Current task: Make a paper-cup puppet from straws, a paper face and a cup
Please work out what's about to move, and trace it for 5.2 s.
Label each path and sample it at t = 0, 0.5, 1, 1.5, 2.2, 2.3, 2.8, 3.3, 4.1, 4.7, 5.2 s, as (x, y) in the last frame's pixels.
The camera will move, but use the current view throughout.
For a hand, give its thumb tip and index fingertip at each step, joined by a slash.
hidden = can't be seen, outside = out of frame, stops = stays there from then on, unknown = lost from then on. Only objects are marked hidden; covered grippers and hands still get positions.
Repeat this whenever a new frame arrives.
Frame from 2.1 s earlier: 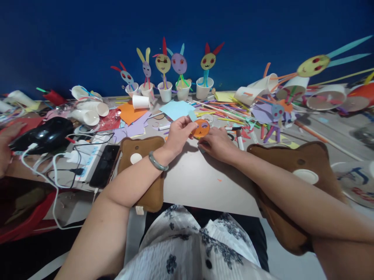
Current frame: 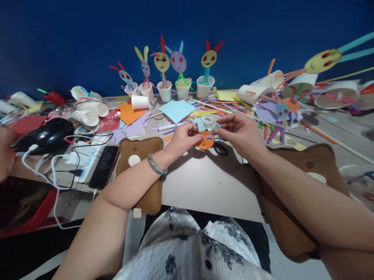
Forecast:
left hand: (205, 135)/(200, 136) (204, 136)/(200, 136) (205, 137)/(199, 136) (204, 137)/(199, 136) (205, 137)/(199, 136) (206, 137)/(200, 137) (213, 139)/(208, 137) (214, 134)/(203, 137) (209, 135)/(206, 136) stops
right hand: (209, 130)/(218, 123) (211, 129)/(219, 122) (210, 131)/(218, 124) (209, 133)/(218, 124) (207, 135)/(216, 124) (207, 135)/(216, 124) (206, 136)/(216, 125) (206, 136)/(213, 123) (206, 133)/(212, 132) (212, 129)/(217, 134) (212, 128)/(215, 131)

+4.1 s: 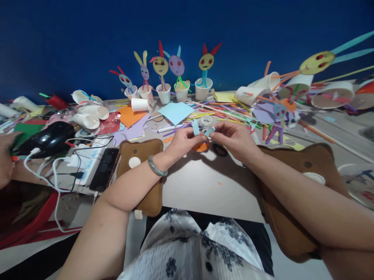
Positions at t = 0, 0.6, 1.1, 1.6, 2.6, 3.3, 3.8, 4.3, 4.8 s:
left hand: (208, 136)/(205, 138) (206, 138)/(204, 139) (207, 138)/(205, 140) (208, 138)/(205, 139) (201, 125)/(196, 126) (208, 131)/(196, 138) (209, 132)/(199, 138) (209, 135)/(201, 137) (201, 135)/(196, 137)
right hand: (205, 134)/(210, 133) (211, 130)/(216, 135) (211, 130)/(213, 132) (211, 130)/(215, 133) (208, 133)/(214, 136) (206, 132)/(214, 135) (205, 134)/(215, 138) (204, 132)/(215, 138) (205, 130)/(212, 139)

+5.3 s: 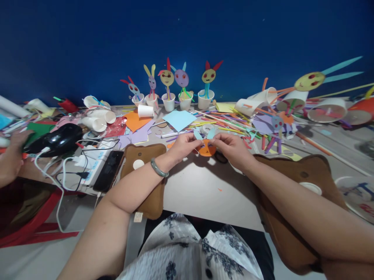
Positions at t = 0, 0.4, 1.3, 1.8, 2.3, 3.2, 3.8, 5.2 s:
orange paper face: (206, 149) (205, 149) (202, 141) (202, 141) (205, 146) (206, 149) stops
left hand: (205, 141)/(200, 143) (204, 142)/(198, 144) (201, 131)/(195, 138) (202, 132)/(194, 139) (206, 132)/(200, 143) (205, 143)/(199, 147) (205, 145)/(199, 148) (209, 141)/(199, 146)

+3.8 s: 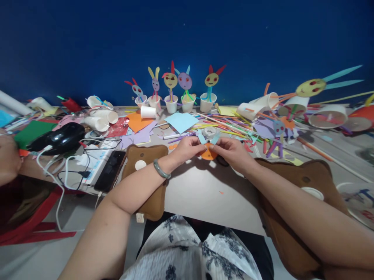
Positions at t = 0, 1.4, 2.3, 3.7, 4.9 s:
orange paper face: (209, 152) (208, 152) (198, 142) (159, 143) (159, 143)
left hand: (207, 147)/(201, 150) (211, 144)/(201, 148) (207, 191)/(204, 188) (214, 156)/(201, 160) (202, 153)/(204, 153)
right hand: (207, 144)/(214, 151) (208, 144)/(214, 149) (199, 137)/(207, 142) (233, 134)/(234, 133) (199, 183)/(197, 186)

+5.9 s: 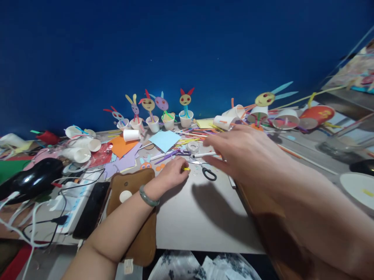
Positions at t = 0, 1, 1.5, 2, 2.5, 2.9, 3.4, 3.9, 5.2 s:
white straw: hidden hidden (184, 141) (177, 149) (184, 158) (186, 158) (184, 158) (185, 160) (191, 179)
yellow glue tube: (186, 169) (189, 162) stops
left hand: (187, 171)/(188, 170) (176, 162)/(172, 154) (183, 148)/(184, 143) (181, 146)/(176, 153) (190, 154)/(183, 158) (190, 155)/(184, 157) (188, 156)/(183, 154) (190, 158)/(184, 154) (197, 178)/(196, 173)
right hand: (205, 154)/(212, 153) (209, 136)/(210, 138) (191, 151)/(194, 158) (207, 131)/(209, 137) (218, 137)/(220, 138) (210, 121)/(209, 126) (203, 135)/(202, 135) (224, 140)/(222, 139) (212, 133)/(212, 132)

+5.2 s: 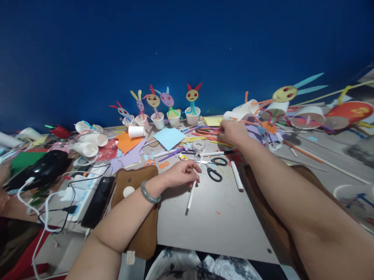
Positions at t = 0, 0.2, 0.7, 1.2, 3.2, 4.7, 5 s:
white straw: (195, 179) (196, 178) (197, 175) (197, 164) (189, 154) (194, 169) (210, 171)
left hand: (201, 178)/(200, 173) (201, 179)/(202, 174) (199, 182)/(203, 175) (203, 176)/(198, 168) (196, 156)/(191, 158) (198, 165)/(198, 157) (188, 157)/(189, 149)
right hand: (220, 131)/(220, 130) (214, 132)/(214, 129) (208, 136)/(206, 136) (211, 137)/(209, 138) (210, 139)/(211, 140) (214, 134)/(214, 135) (211, 135)/(211, 136)

